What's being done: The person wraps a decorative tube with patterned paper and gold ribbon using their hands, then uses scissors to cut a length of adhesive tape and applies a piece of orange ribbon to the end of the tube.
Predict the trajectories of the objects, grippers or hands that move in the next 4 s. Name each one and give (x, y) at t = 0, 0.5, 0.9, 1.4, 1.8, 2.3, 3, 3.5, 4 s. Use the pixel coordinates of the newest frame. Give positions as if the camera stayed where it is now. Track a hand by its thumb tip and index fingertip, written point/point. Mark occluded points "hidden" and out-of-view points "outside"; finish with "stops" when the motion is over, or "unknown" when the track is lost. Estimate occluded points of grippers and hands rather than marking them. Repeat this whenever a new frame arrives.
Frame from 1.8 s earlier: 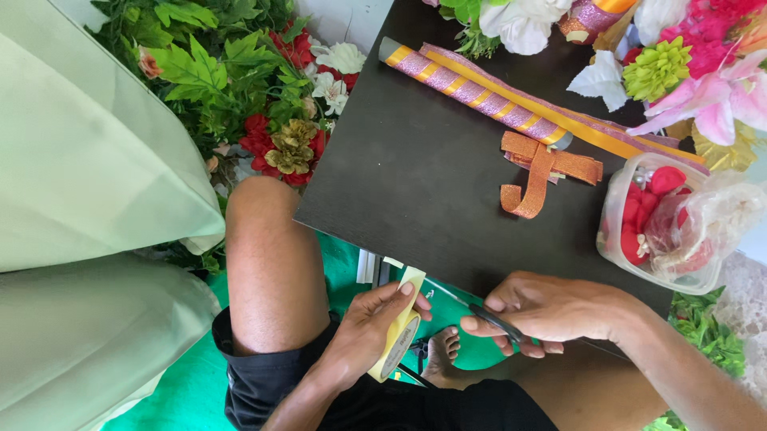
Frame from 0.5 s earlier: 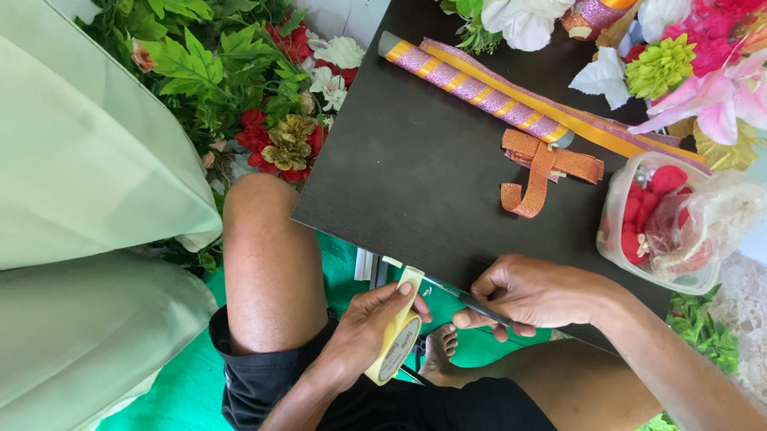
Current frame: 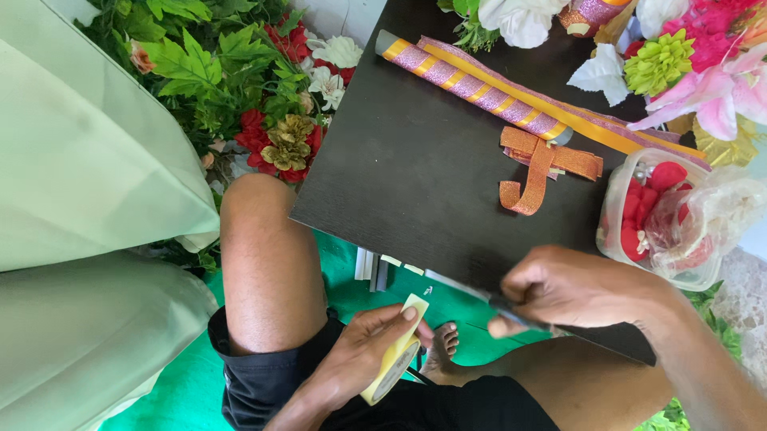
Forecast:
yellow tape roll: (393, 364) (416, 343) (416, 341) (415, 342) (416, 341) (415, 342) (415, 341) (405, 364) (435, 347)
black-handled scissors: (494, 300) (447, 251) (441, 251) (451, 254) (506, 316) (494, 311) (486, 305) (490, 322) (473, 258)
left hand: (416, 311)/(428, 342) (434, 295)/(451, 315) (433, 292)/(449, 314) (433, 293)/(448, 314) (433, 294)/(448, 315) (434, 294)/(450, 316) (435, 290)/(450, 319) (429, 315)/(441, 345) (458, 299)/(471, 320)
right hand: (486, 332)/(545, 322) (451, 277)/(474, 273) (451, 276)/(478, 279) (461, 281)/(498, 282) (494, 336)/(557, 327) (479, 328)/(529, 342) (471, 325)/(526, 328) (483, 352)/(538, 347) (477, 283)/(506, 287)

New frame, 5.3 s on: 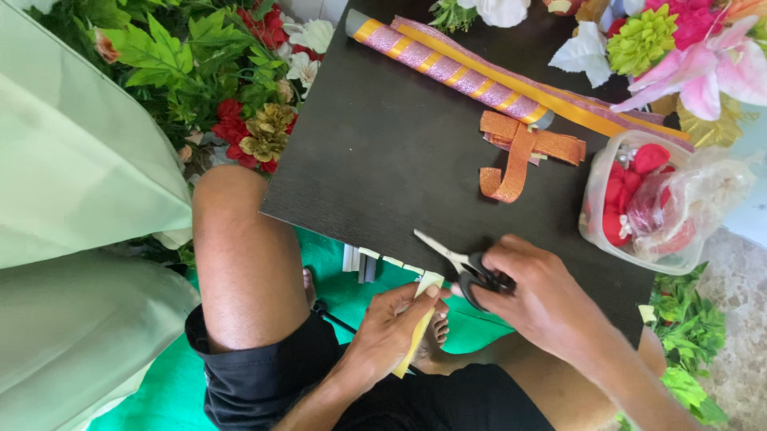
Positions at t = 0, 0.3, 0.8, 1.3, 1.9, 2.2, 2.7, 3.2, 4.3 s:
yellow tape roll: (413, 338) (418, 338) (419, 339) (419, 339) (413, 366) (438, 347) (440, 339) stops
black-handled scissors: (463, 263) (503, 322) (490, 309) (486, 303) (503, 321) (486, 252) (465, 254) (464, 255) (517, 319)
left hand: (437, 288)/(447, 307) (436, 289)/(451, 312) (437, 286)/(451, 313) (438, 286)/(452, 314) (437, 318)/(451, 342) (457, 298)/(472, 323) (458, 290)/(474, 311) (458, 292)/(474, 307) (455, 294)/(469, 321)
right hand: (469, 292)/(499, 290) (491, 344)/(555, 349) (478, 327)/(521, 342) (476, 323)/(525, 327) (498, 350)/(548, 343) (474, 280)/(531, 284) (475, 280)/(493, 273) (473, 283)/(494, 277) (507, 335)/(551, 365)

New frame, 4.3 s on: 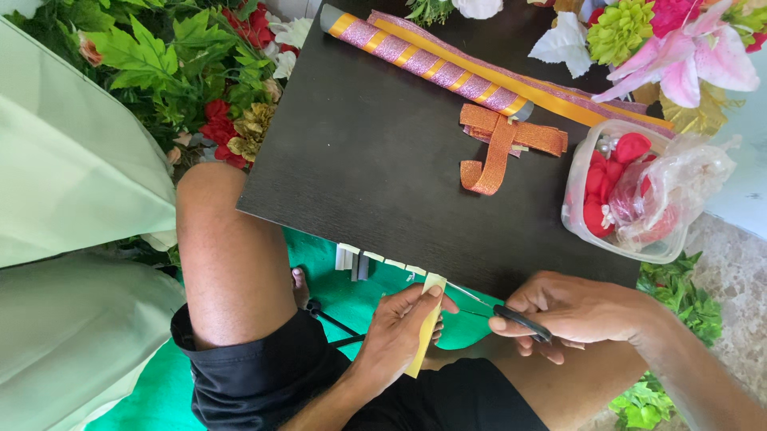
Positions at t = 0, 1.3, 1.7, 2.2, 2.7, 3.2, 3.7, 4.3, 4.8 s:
yellow tape roll: (424, 335) (423, 337) (423, 338) (414, 366) (448, 339) stops
black-handled scissors: (499, 310) (490, 304) (491, 305) (504, 323) (482, 252) (468, 257) (468, 256) (531, 320) (518, 316)
left hand: (439, 287)/(453, 314) (438, 287)/(454, 315) (438, 286)/(454, 315) (435, 317)/(450, 346) (466, 295)/(481, 313) (463, 292)/(483, 303) (461, 295)/(478, 305) (456, 294)/(473, 320) (458, 293)/(476, 322)
right hand: (488, 326)/(533, 355) (477, 320)/(528, 323) (479, 326)/(519, 333) (499, 349)/(542, 358) (471, 280)/(506, 287) (476, 282)/(489, 278) (475, 282)/(495, 282) (516, 343)/(574, 338) (508, 334)/(562, 348)

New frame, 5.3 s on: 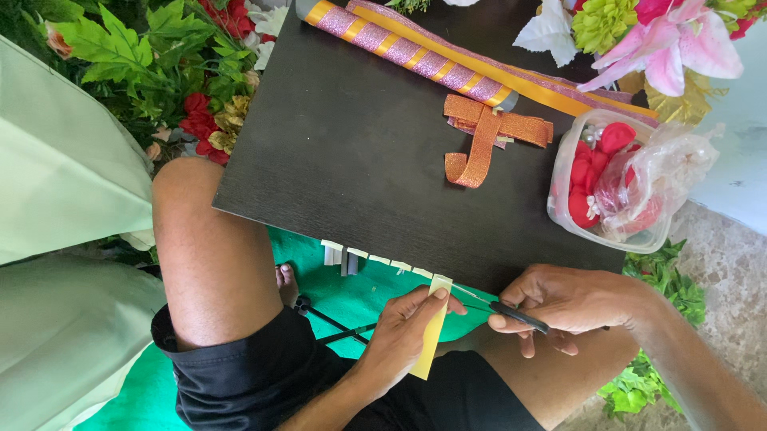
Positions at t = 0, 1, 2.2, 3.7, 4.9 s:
yellow tape roll: (429, 338) (429, 339) (457, 340) stops
black-handled scissors: (499, 308) (497, 307) (487, 260) (544, 334) (522, 314)
left hand: (445, 289)/(463, 316) (445, 289)/(463, 317) (470, 292)/(489, 308) (465, 295)/(481, 322) (466, 296)/(484, 325)
right hand: (487, 324)/(534, 333) (484, 326)/(534, 334) (483, 282)/(509, 289) (532, 350)/(588, 360) (508, 331)/(559, 339)

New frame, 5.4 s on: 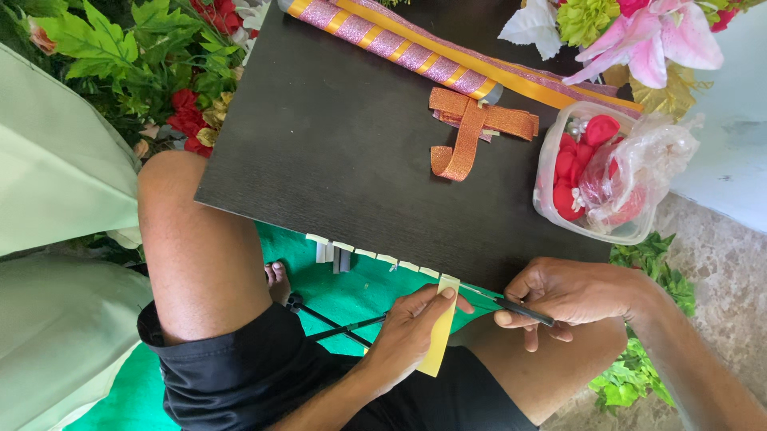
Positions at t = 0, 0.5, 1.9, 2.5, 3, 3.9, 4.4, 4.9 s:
yellow tape roll: (439, 335) (431, 354) (285, 121) stops
black-handled scissors: (503, 303) (513, 326) (557, 250) (587, 263) stops
pink and gold striped tube: (389, 47) (389, 47) (389, 47) (382, 45) (403, 13) (364, 50) (360, 283) (418, 301)
orange glitter ribbon strip: (465, 145) (465, 145) (465, 145) (465, 145) (504, 103) outside (434, 202) (446, 232)
left hand: (453, 288)/(471, 317) (452, 306)/(470, 332) (405, 101)/(396, 57) (427, 71)/(435, 66) (479, 34)/(485, 17) outside (411, 240)/(430, 219) (432, 292)/(445, 282)
right hand: (491, 323)/(546, 328) (507, 346)/(547, 349) (519, 269)/(547, 269) (511, 273)/(534, 281) (579, 210)/(593, 183) (517, 94)/(529, 63) unknown

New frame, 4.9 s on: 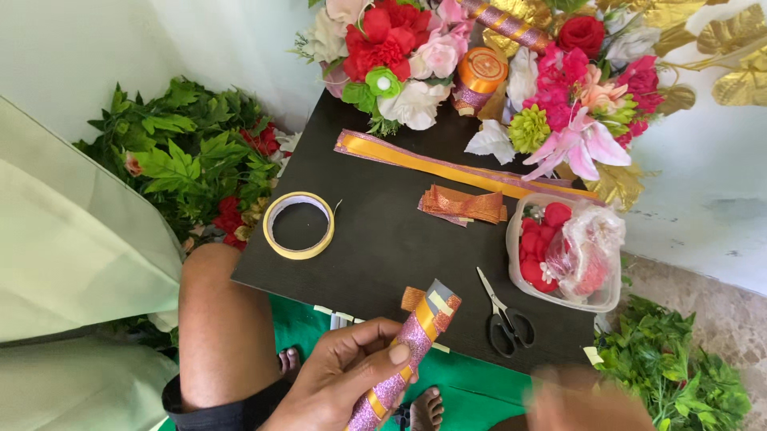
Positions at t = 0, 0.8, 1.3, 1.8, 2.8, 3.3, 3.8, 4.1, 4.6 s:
pink and gold striped tube: (401, 363) (408, 351) (440, 320) (411, 309) (408, 310) (407, 309) (399, 305) (397, 304) (406, 309)
orange glitter ribbon strip: (429, 304) (458, 318) (502, 288) (485, 293) (482, 292) (481, 287) (473, 268) stops
left hand: (408, 350)/(423, 344) (422, 327)/(434, 330) (487, 260)/(490, 305) (466, 245)/(449, 301) (459, 244)/(443, 309) (460, 247)/(447, 310) (450, 235)/(431, 299) stops

